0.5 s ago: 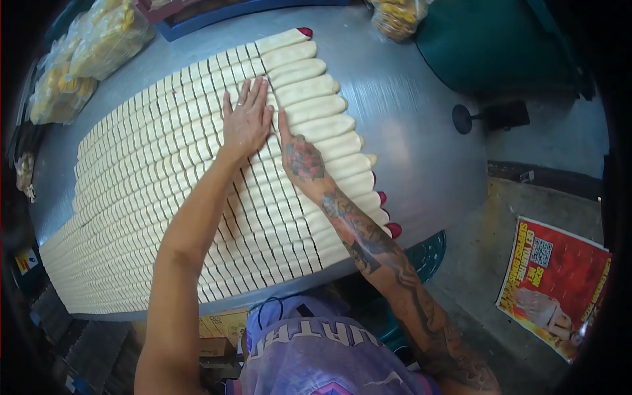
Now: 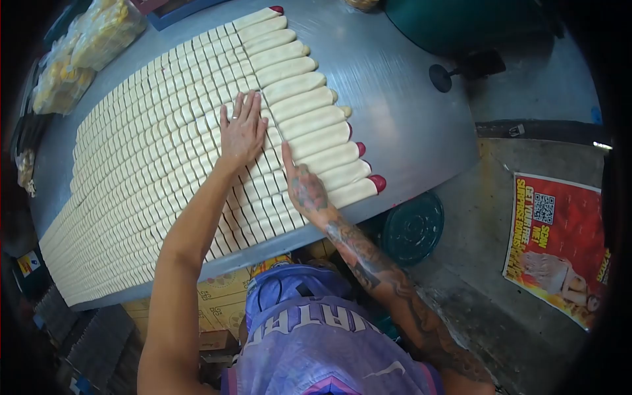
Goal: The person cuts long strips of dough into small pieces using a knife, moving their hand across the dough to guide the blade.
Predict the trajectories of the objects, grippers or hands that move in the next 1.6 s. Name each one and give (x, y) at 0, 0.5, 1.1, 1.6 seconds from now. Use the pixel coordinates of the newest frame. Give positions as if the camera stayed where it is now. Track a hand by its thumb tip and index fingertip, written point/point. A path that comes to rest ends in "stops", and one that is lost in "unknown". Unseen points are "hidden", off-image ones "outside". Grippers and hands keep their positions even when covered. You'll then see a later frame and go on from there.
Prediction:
kitchen knife with pointed steel blade: (278, 127) (303, 189) (335, 227) (258, 36)
left hand: (264, 117)/(257, 93) (283, 172)/(274, 148) (303, 217)/(294, 191) (234, 57)/(227, 43)
right hand: (295, 181)/(292, 143) (319, 235)/(316, 205) (347, 271)/(350, 240) (272, 75)/(272, 45)

